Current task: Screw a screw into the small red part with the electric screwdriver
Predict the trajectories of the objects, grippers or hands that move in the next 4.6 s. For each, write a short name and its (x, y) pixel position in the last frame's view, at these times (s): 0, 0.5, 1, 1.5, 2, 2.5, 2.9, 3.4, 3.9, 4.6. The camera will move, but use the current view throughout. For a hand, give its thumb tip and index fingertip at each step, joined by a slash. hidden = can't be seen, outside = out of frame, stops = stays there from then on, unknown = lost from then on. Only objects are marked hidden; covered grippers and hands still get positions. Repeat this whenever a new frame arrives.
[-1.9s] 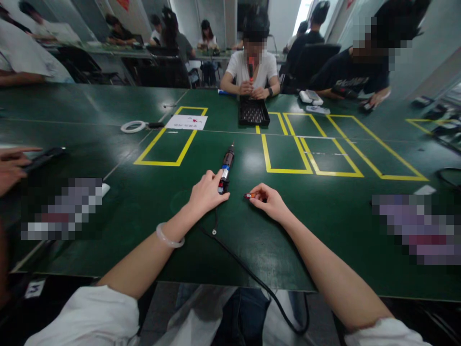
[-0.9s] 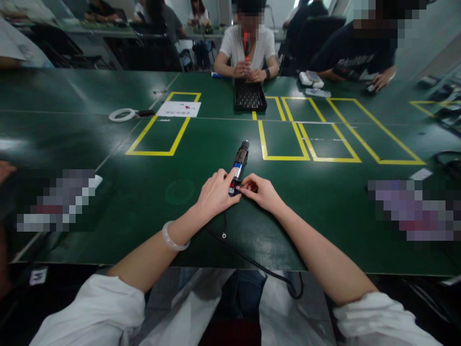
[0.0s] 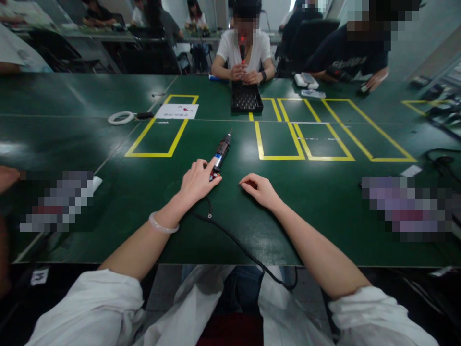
black corded electric screwdriver: (220, 157) (155, 141) (144, 141) (143, 140) (142, 144) stops
left hand: (219, 177)/(216, 159) (160, 157)/(147, 149) (148, 157)/(136, 150) (141, 150)/(135, 148) (239, 180)/(244, 173) (241, 180)/(240, 188) (243, 184)/(241, 189) (243, 187)/(240, 184) (242, 189)/(239, 183) (241, 186)/(236, 182)

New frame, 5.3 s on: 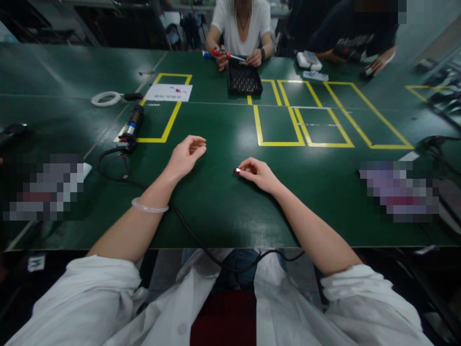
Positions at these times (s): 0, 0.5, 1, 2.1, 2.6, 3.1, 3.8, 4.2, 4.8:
black corded electric screwdriver: (133, 126) (146, 128) (157, 130) (233, 150) (233, 149) (231, 149) (146, 126) (132, 121) (131, 122)

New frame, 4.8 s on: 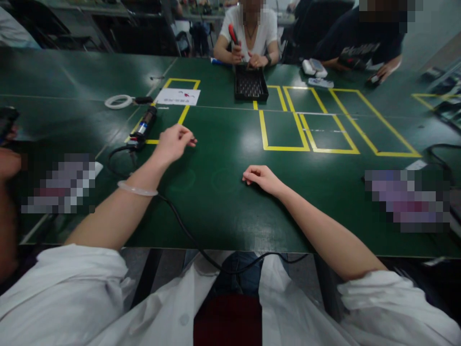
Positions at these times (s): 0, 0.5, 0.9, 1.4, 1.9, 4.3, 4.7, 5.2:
black corded electric screwdriver: (144, 125) (144, 125) (144, 125) (144, 125) (144, 125) (146, 125) (149, 127) (157, 134)
right hand: (243, 175)/(244, 181) (247, 179)/(245, 172) stops

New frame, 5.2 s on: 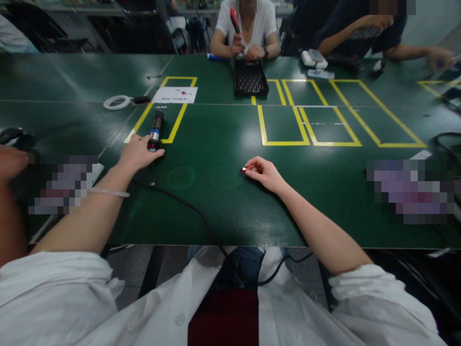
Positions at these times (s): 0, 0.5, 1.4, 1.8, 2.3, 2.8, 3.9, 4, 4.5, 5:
black corded electric screwdriver: (156, 133) (202, 146) (235, 158) (235, 158) (235, 157) (237, 156) (183, 138) (169, 133) (147, 123) (149, 121)
left hand: (163, 151)/(151, 141) (209, 170)/(199, 153) (244, 188)/(236, 162) (244, 188)/(237, 161) (244, 187)/(238, 161) (244, 187)/(236, 161) (190, 157)/(179, 144) (175, 150)/(165, 139) (145, 139)/(134, 134) (182, 123)/(179, 131)
right hand: (245, 173)/(246, 168) (245, 173)/(247, 168) (249, 176)/(252, 172) (246, 178)/(246, 175) (248, 180)/(240, 176) (247, 181)/(242, 178) (248, 178)/(240, 167) stops

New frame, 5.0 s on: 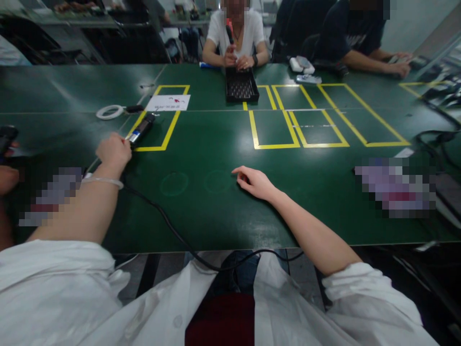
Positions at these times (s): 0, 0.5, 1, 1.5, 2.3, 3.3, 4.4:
left hand: (173, 132)/(170, 140) (241, 169)/(246, 162) (236, 167)/(237, 175) (239, 173)/(237, 174) (238, 174)/(236, 172) (238, 180)/(236, 172) (237, 180)/(238, 173)

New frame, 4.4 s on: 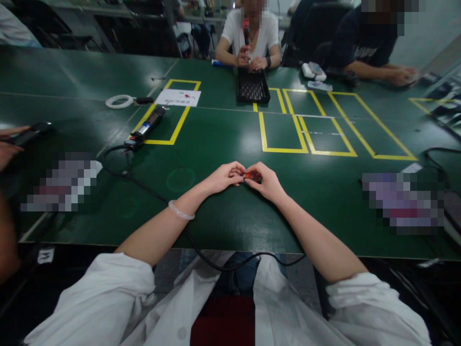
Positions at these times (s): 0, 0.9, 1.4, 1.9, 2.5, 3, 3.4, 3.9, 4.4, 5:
left hand: (244, 181)/(245, 174) (247, 181)/(245, 174) (248, 180)/(246, 175) (247, 177)/(247, 174) (247, 177)/(247, 175) (247, 174)/(247, 169) (247, 176)/(245, 170) (247, 178)/(244, 172) (240, 167)/(239, 165) (153, 144)/(137, 139)

